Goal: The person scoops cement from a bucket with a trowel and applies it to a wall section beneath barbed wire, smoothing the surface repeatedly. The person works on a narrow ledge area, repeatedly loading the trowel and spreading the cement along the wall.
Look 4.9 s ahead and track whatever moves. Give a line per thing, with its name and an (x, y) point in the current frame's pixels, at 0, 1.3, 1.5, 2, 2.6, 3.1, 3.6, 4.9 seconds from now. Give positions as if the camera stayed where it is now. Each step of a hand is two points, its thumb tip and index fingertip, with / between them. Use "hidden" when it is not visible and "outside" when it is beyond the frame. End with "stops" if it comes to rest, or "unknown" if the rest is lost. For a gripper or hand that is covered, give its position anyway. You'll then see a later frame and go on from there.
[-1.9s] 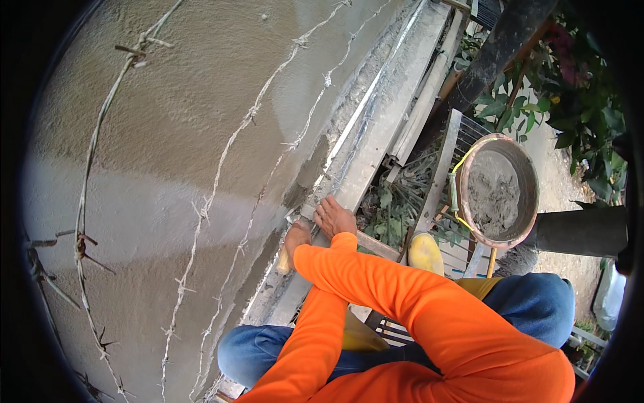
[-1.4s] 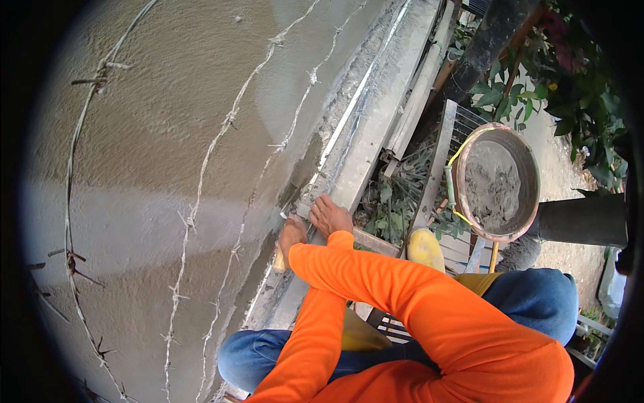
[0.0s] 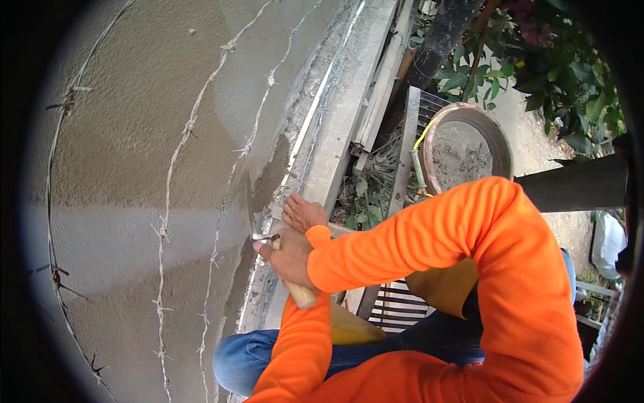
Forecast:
steel trowel with wooden handle: (255, 232) (425, 177) (326, 211) (264, 218) (261, 235) (259, 225) (243, 247) (239, 240)
right hand: (264, 242)/(273, 239) (451, 205)/(438, 202) (354, 238)/(357, 244) (267, 245)/(281, 243) (255, 248)/(270, 245) (255, 234)/(262, 235) (244, 274)/(260, 262) (241, 269)/(257, 254)

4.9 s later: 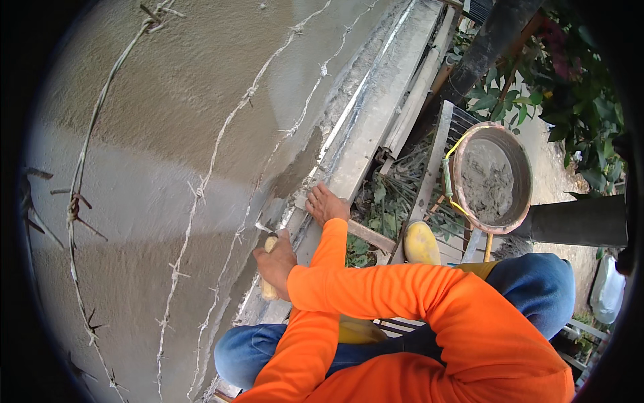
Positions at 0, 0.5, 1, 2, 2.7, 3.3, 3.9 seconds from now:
steel trowel with wooden handle: (262, 222) (275, 204) (289, 203) (288, 196) (296, 191) (297, 178) (292, 178)
right hand: (259, 250)/(276, 238) (267, 228)/(280, 224) (282, 217)/(288, 219) (280, 216)/(295, 210) (289, 218)/(305, 213) (306, 188)/(299, 193) (289, 202)/(309, 189)

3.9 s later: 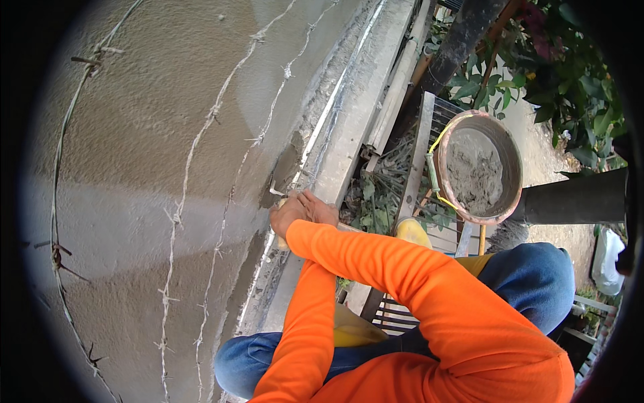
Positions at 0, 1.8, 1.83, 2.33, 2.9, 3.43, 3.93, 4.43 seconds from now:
steel trowel with wooden handle: (276, 186) (271, 190) (270, 190) (305, 175) (308, 149) (286, 161) (313, 118) (312, 121)
right hand: (275, 210)/(294, 195) (261, 212)/(288, 201) (261, 214)/(287, 202) (307, 181)/(316, 180) (332, 159)/(332, 145) (309, 154)/(302, 144) (327, 121)/(323, 113) (324, 126)/(318, 118)

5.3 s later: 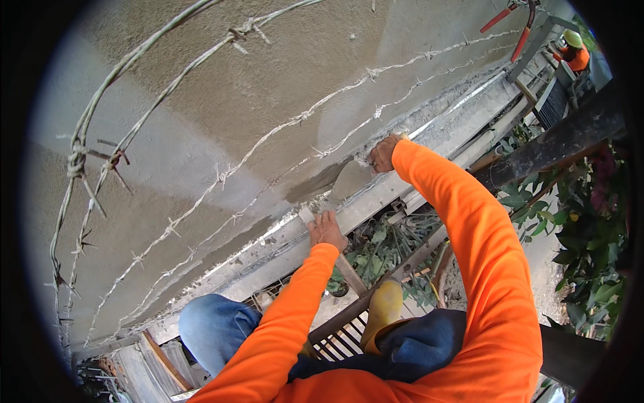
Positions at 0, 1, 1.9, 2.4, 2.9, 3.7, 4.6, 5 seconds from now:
steel trowel with wooden handle: (358, 169) (359, 165) (355, 166) (358, 161) (364, 157) (360, 161) (344, 166) (433, 173)
left hand: (342, 239)/(331, 212) (343, 238)/(330, 210) (342, 237)/(330, 212) (342, 237)/(330, 210) (341, 237)/(329, 211) (340, 238)/(327, 210) (339, 237)/(327, 211) (333, 219)/(321, 199)
right hand: (375, 174)/(373, 162) (369, 178)/(365, 165) (361, 181)/(359, 168) (369, 176)/(368, 163) (372, 171)/(371, 160) (368, 176)/(367, 164) (359, 177)/(360, 163) (463, 201)/(472, 195)

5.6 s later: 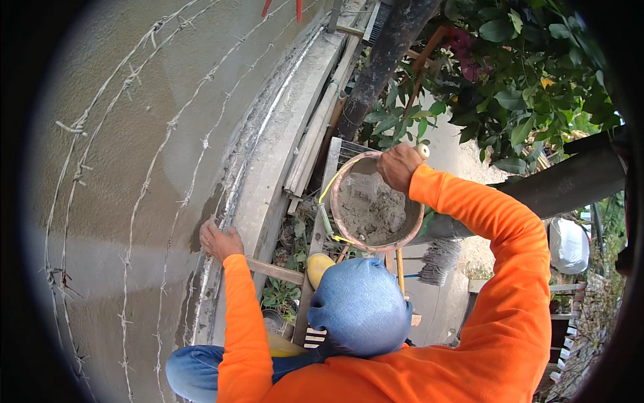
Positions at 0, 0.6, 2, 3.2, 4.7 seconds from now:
steel trowel with wooden handle: (390, 178) (368, 192) (400, 190) (398, 209) (414, 190)
left hand: (230, 228)/(216, 217) (324, 209)/(324, 199) (330, 208)/(328, 198) (332, 224)/(324, 197) (232, 224)/(220, 215)
right hand: (389, 174)/(395, 175) (381, 194)/(381, 186) (413, 195)/(418, 191) (407, 225)/(414, 221) (443, 199)/(448, 190)

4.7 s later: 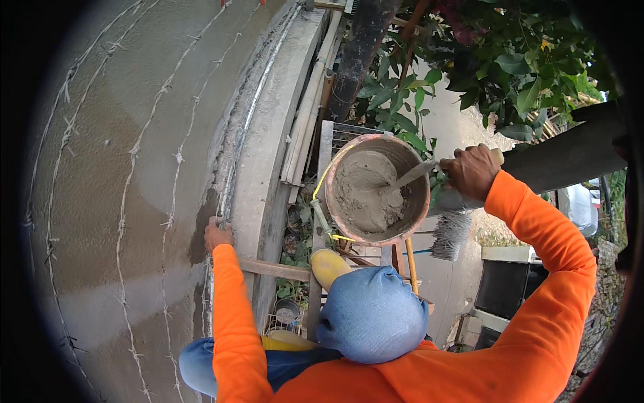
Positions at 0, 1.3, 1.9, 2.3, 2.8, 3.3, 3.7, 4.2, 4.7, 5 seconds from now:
steel trowel with wooden handle: (418, 172) (395, 207) (397, 200) (374, 174) (253, 188) (235, 184) (220, 184) (210, 195) (220, 185) (220, 183)
left hand: (230, 227)/(217, 220) (239, 231)/(214, 218) (236, 233)/(214, 220) (250, 236)/(224, 220) (257, 239)/(231, 219) (257, 234)/(233, 220) (259, 233)/(236, 221) unknown
right hand: (450, 180)/(455, 170) (412, 204)/(406, 195) (417, 207)/(410, 196) (394, 203)/(390, 189) (276, 225)/(274, 204) (244, 223)/(252, 203) (222, 217)/(226, 197) (210, 234)/(211, 210) (217, 210)/(228, 195) (218, 205)/(226, 195)

